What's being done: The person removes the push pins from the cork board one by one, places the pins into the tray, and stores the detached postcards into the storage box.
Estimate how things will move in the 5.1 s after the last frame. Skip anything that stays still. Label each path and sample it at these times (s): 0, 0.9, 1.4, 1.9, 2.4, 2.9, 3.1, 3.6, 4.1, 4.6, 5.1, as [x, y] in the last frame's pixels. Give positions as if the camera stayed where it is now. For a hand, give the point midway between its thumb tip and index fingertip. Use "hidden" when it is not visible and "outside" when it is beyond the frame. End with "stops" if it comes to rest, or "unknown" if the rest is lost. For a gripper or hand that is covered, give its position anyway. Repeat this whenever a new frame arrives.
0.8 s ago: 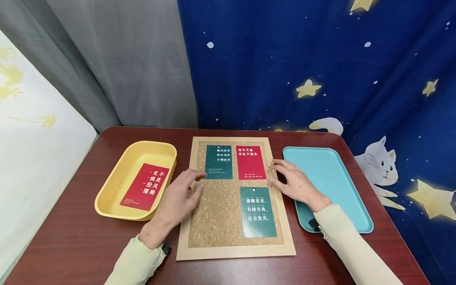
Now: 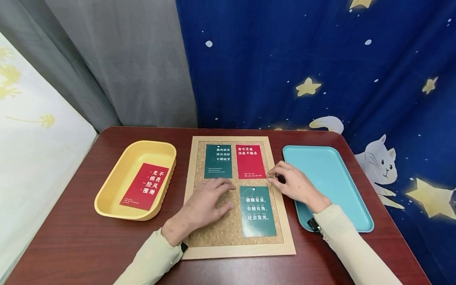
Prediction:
left hand: [230, 198] [244, 211] stops
right hand: [264, 180] [255, 188] [251, 190] stops

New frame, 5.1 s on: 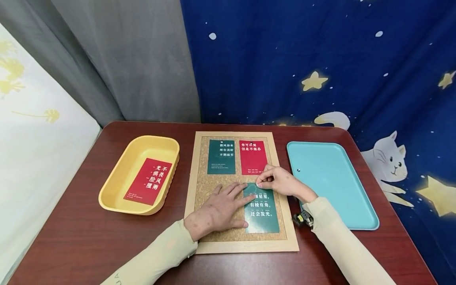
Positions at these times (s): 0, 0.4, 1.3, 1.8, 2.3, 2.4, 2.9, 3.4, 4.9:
white push pin: [257, 185] [259, 184] [260, 179] [265, 173] [273, 169] [274, 169] [281, 168] [288, 168] [300, 171]
right hand: [253, 186] [255, 187] [256, 181] [261, 175] [269, 171] [271, 171] [278, 169] [284, 168] [298, 171]

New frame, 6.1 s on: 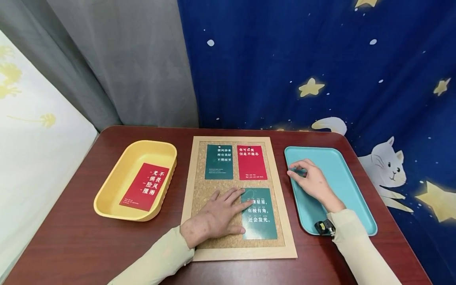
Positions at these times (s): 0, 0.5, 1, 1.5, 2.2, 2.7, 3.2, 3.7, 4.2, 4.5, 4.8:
right hand: [285, 171] [276, 170] [270, 173] [267, 174] [264, 176] stops

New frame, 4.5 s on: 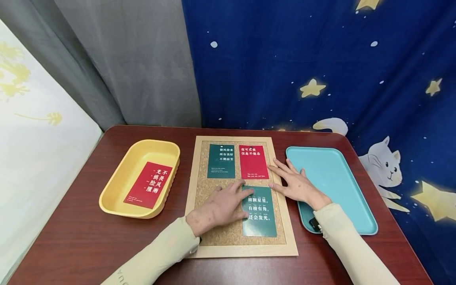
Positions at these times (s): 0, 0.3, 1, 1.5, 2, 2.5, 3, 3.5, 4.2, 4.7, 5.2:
green postcard with large white text: [259, 211] [259, 211] [259, 211] [258, 210] [258, 209] [259, 206] [259, 201] [256, 194] [249, 188] [244, 183] [240, 181]
left hand: [248, 203] [245, 195] [245, 199] [245, 199] [246, 198] [248, 194] [249, 188] [247, 181] [239, 174] [233, 168] [227, 164]

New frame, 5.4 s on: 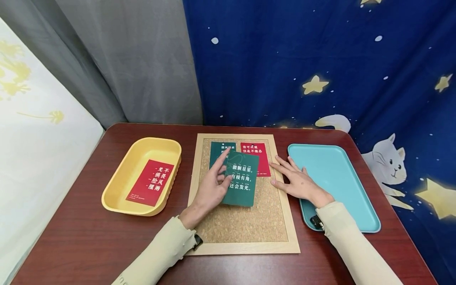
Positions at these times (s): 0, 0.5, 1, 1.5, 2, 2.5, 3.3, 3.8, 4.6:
green postcard with large white text: [239, 179] [234, 176] [226, 174] [216, 170] [208, 168] [201, 166] [186, 164] [176, 162] [156, 164]
left hand: [227, 162] [220, 161] [211, 158] [202, 155] [193, 154] [184, 153] [170, 151] [159, 151] [137, 154]

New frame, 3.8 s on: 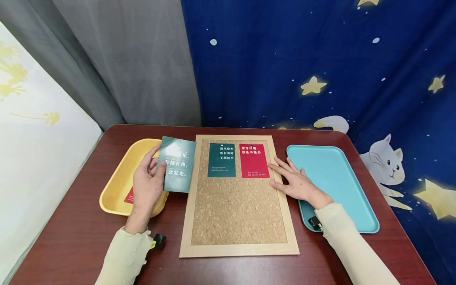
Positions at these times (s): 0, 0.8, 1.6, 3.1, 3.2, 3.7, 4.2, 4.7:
green postcard with large white text: [175, 164] [154, 165] [148, 169] [152, 180] stops
left hand: [158, 153] [135, 155] [128, 159] [137, 167] [138, 167] [138, 165] [139, 163] [148, 158]

